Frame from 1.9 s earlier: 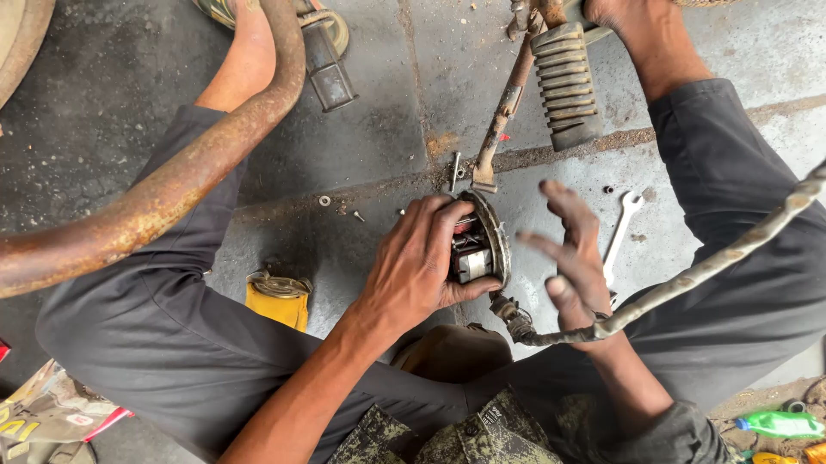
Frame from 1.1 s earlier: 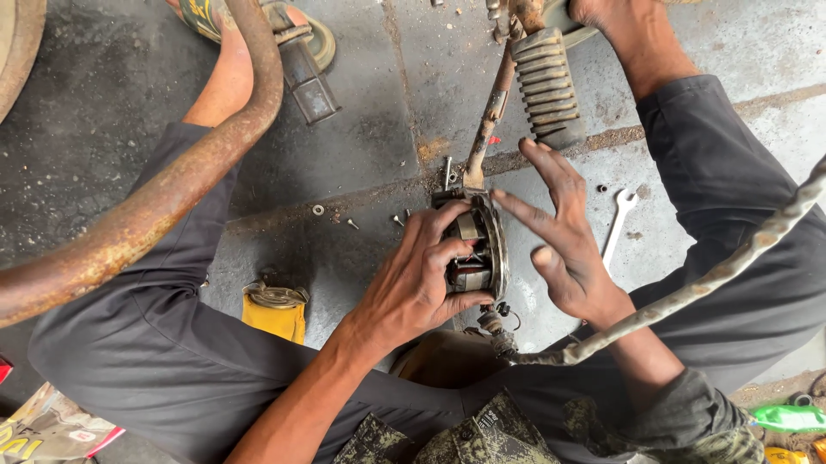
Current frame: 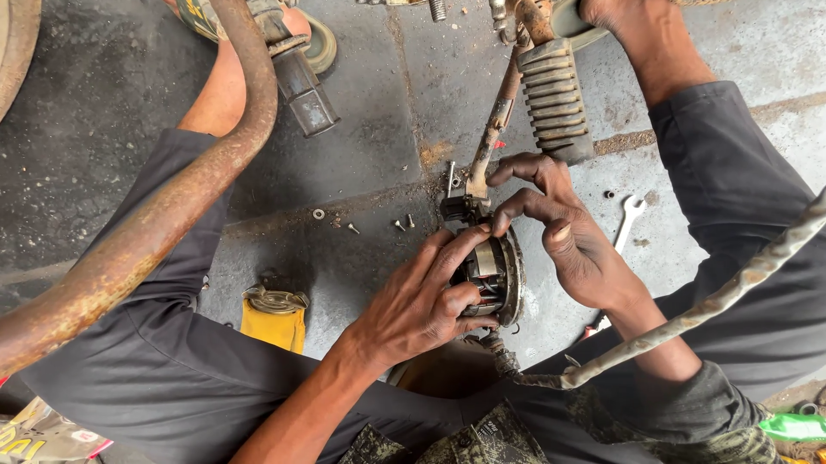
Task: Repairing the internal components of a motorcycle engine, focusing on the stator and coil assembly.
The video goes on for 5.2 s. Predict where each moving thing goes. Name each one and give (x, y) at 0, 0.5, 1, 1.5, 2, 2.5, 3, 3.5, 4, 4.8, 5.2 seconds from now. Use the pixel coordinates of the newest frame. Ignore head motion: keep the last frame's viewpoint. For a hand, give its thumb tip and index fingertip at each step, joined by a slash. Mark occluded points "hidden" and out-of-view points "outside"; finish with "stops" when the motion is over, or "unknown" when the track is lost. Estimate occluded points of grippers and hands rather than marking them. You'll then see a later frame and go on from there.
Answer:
round stator coil plate with wiring harness: (492, 271) (488, 267) (485, 260) (484, 263) (485, 265) (486, 270) (479, 269) (478, 265) (479, 266) (481, 269) (471, 281)
left hand: (494, 325)/(467, 288) (492, 321)/(466, 282) (490, 318)/(463, 276) (496, 319)/(460, 275) (496, 322)/(459, 273) (496, 324)/(462, 269) (495, 323)/(453, 265) (488, 314)/(450, 261) (493, 315)/(460, 252) (492, 316)/(459, 254) (485, 324)/(448, 264)
right hand: (565, 233)/(500, 236) (599, 226)/(512, 231) (589, 305)/(520, 254) (575, 297)/(506, 240) (552, 311)/(519, 249) (550, 296)/(500, 242) (541, 290)/(522, 264) (557, 322)/(510, 272) (528, 339)/(507, 256) (573, 291)/(529, 258) (514, 343)/(493, 283)

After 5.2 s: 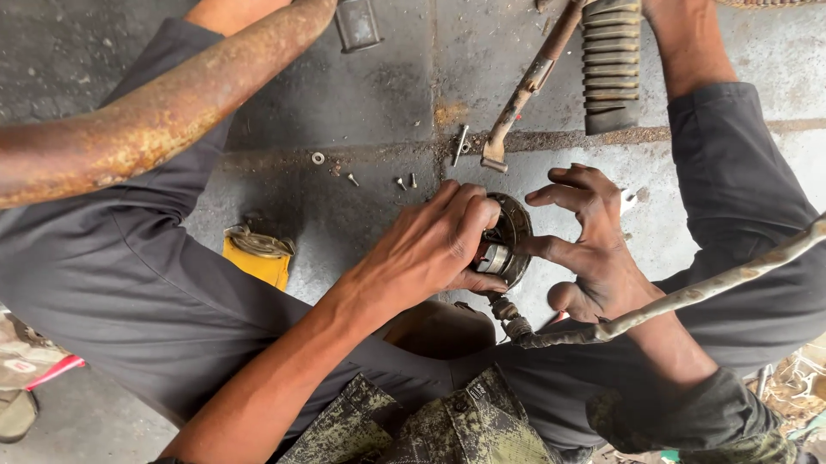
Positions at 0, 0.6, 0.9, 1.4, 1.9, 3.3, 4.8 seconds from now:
round stator coil plate with wiring harness: (499, 242) (499, 239) (497, 237) (497, 238) (499, 239) (500, 235) (491, 267)
left hand: (502, 289)/(483, 220) (500, 286)/(480, 215) (498, 280)/(478, 213) (496, 280)/(478, 214) (499, 282)/(479, 217) (508, 274)/(489, 196) (496, 224)/(484, 202)
right hand: (550, 308)/(520, 249) (553, 305)/(516, 263) (594, 286)/(543, 240) (557, 268)/(523, 225) (593, 247)/(520, 198) (538, 302)/(536, 226) (553, 328)/(528, 240)

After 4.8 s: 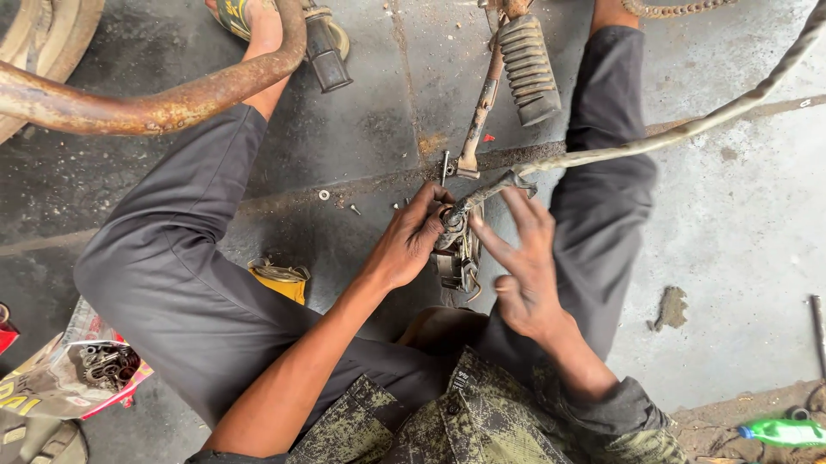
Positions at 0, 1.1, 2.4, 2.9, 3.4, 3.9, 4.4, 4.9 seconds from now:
round stator coil plate with wiring harness: (458, 254) (460, 258) (458, 260) (451, 242) (448, 243) (445, 238) stops
left hand: (450, 213)/(446, 205) (446, 224)/(454, 211) (434, 205)/(455, 212) (422, 189)/(452, 215) (424, 187)/(451, 224) (421, 187)/(447, 224) (419, 188)/(444, 225) (416, 187)/(446, 218)
right hand: (499, 278)/(475, 219) (505, 271)/(472, 209) (485, 292)/(460, 217) (476, 308)/(455, 234) (480, 299)/(452, 236) (481, 313)/(460, 251) (500, 308)/(471, 250) (497, 322)/(475, 268)

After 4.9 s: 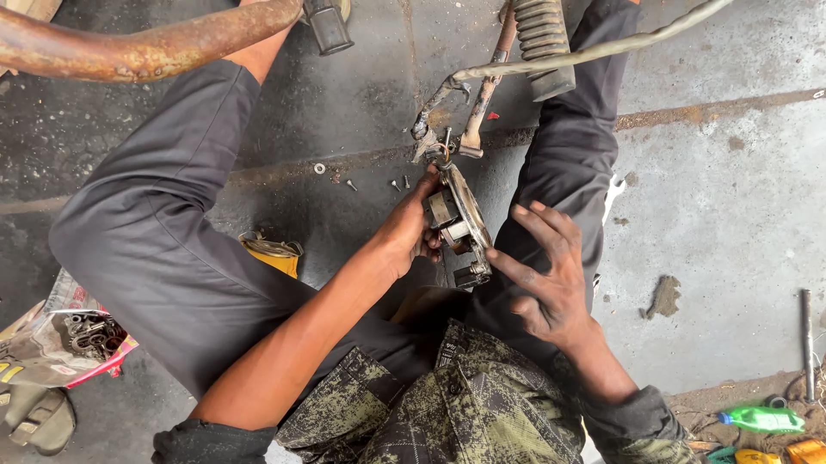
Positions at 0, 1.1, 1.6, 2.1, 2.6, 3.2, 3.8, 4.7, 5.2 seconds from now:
round stator coil plate with wiring harness: (456, 219) (452, 214) (452, 214) (447, 207) (442, 200) (443, 202) (445, 202) (445, 200) (438, 208)
left hand: (429, 167)/(457, 201) (424, 177)/(460, 203) (419, 173)/(460, 206) (418, 180)/(447, 192) (415, 180)/(449, 185) (415, 184)/(449, 188) (421, 188)/(449, 194) (425, 183)/(461, 192) (434, 193)/(470, 215)
right hand: (510, 309)/(489, 253) (541, 313)/(500, 245) (569, 305)/(522, 250) (547, 309)/(510, 242) (529, 301)/(513, 223) (543, 291)/(520, 209) (579, 295)/(526, 210) (538, 297)/(511, 225) (578, 300)/(529, 229)

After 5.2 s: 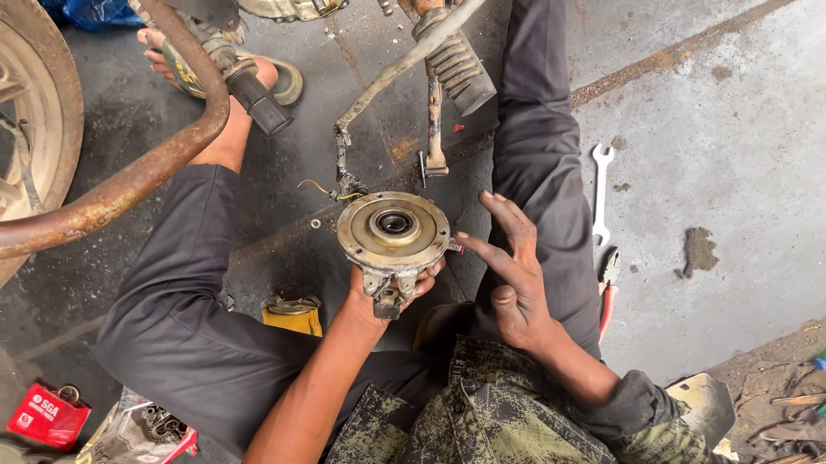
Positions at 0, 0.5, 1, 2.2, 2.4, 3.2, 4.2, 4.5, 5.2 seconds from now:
round stator coil plate with wiring harness: (392, 237) (413, 251) (405, 271) (401, 262) (394, 253) (362, 241) (365, 259) (368, 263) (359, 252)
small red and white sealant tube: (454, 247) (454, 247) (454, 247) (454, 247) (454, 247) (444, 257) outside outside outside
left hand: (384, 225)/(424, 234) (385, 218)/(433, 230) (393, 224)/(430, 232) (360, 233)/(378, 217) (351, 237)/(359, 220) (316, 230)/(336, 225) (318, 263)/(326, 237) (317, 271)/(322, 245) (307, 258)/(332, 226)
right hand: (505, 292)/(460, 236) (507, 272)/(463, 210) (503, 262)/(440, 226) (437, 118)/(470, 47) (449, 127)/(468, 63) (446, 263)/(452, 245) outside outside outside

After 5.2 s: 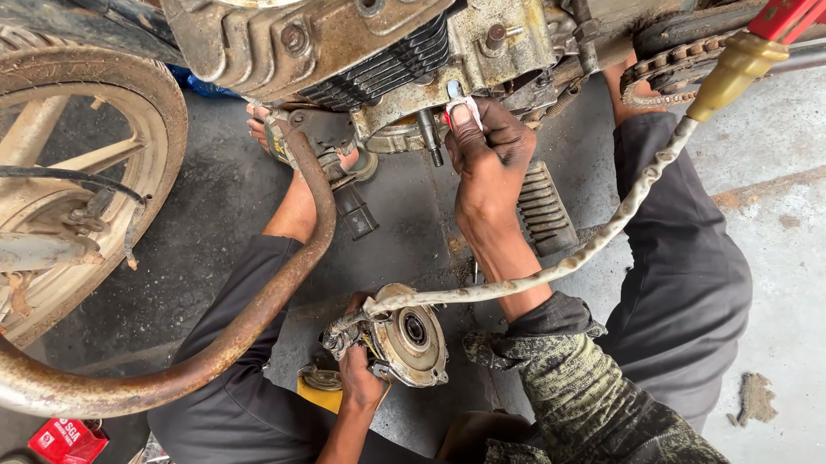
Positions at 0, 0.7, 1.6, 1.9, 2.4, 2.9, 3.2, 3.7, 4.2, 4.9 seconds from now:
round stator coil plate with wiring harness: (405, 335) (406, 330) (405, 339) (404, 340) (403, 339) (401, 337) (399, 335) (402, 343) (423, 372) (428, 381)
small red and white sealant tube: (462, 113) (457, 123) (453, 322) (453, 322) (453, 322) (453, 322) (453, 322) (453, 322) hidden hidden
left hand: (356, 336)/(382, 302) (353, 331)/(367, 302) (356, 338)/(364, 306) (352, 333)/(374, 315) (355, 333)/(375, 316) (347, 332)/(368, 312) (345, 332)/(359, 310) (391, 339)/(373, 311) (372, 357)/(406, 326) (382, 367)/(421, 327)
right hand: (457, 107)/(449, 115) (444, 121)/(437, 123) (466, 247)/(459, 234) (473, 180)/(444, 103) (476, 163)/(441, 91) (488, 153)/(449, 92) (459, 174)/(440, 91) (507, 227)/(478, 188) (495, 383)/(454, 360) (480, 406)/(414, 367)

